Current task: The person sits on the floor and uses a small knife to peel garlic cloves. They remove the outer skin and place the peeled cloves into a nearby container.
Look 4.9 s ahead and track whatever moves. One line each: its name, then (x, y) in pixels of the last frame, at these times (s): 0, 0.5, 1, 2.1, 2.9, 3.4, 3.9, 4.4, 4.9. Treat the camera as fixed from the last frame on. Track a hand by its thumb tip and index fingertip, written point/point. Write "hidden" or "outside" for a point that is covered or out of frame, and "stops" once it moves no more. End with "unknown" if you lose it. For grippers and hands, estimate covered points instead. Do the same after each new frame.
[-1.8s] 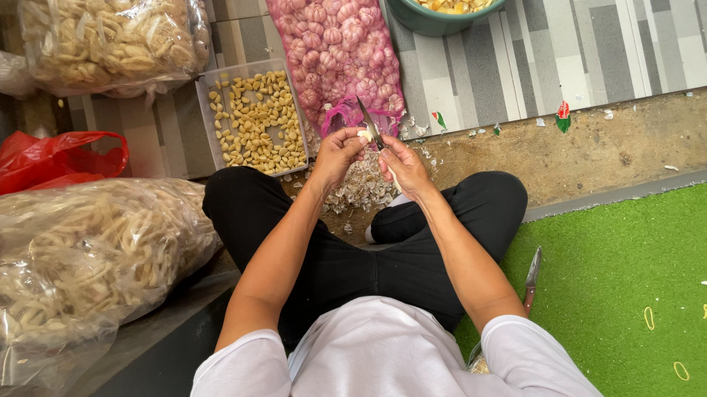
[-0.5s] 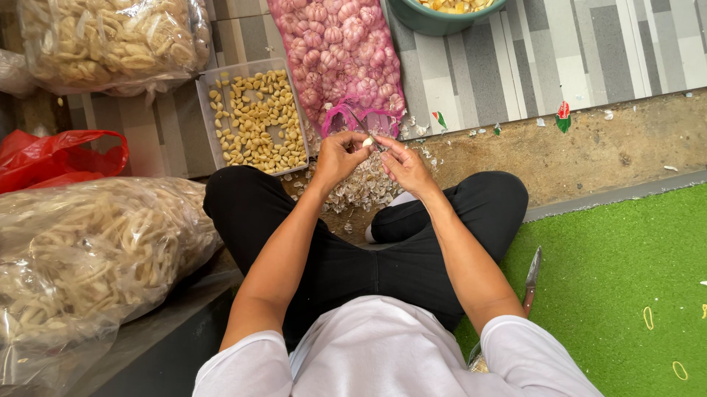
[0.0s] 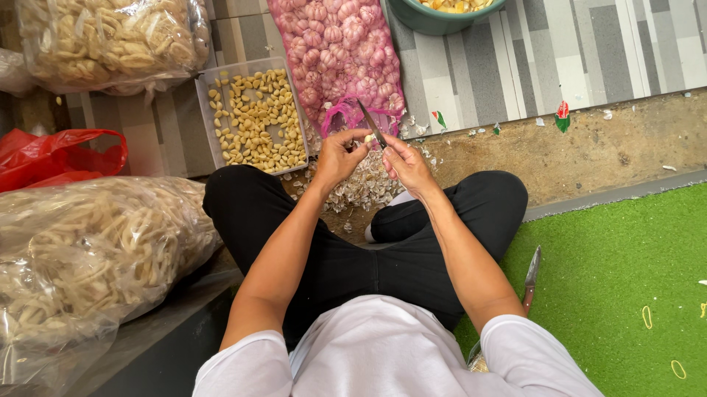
small white-handled knife: (381, 140) (379, 141) (379, 138) (360, 154) (362, 143) (362, 144) (359, 148) stops
garlic clove: (369, 139) (368, 138) (363, 136) (314, 140) (343, 138) (348, 142) stops
left hand: (369, 145)/(371, 131) (368, 143)/(372, 132) (364, 140)/(367, 129) (316, 140)/(321, 132) (346, 142)/(349, 135) (349, 142)/(351, 133) (353, 149)/(351, 144) stops
right hand: (385, 151)/(377, 135) (383, 154)/(377, 135) (385, 150)/(379, 132) (356, 168)/(353, 163) (358, 158)/(352, 141) (365, 154)/(354, 142) (362, 161)/(357, 141) stops

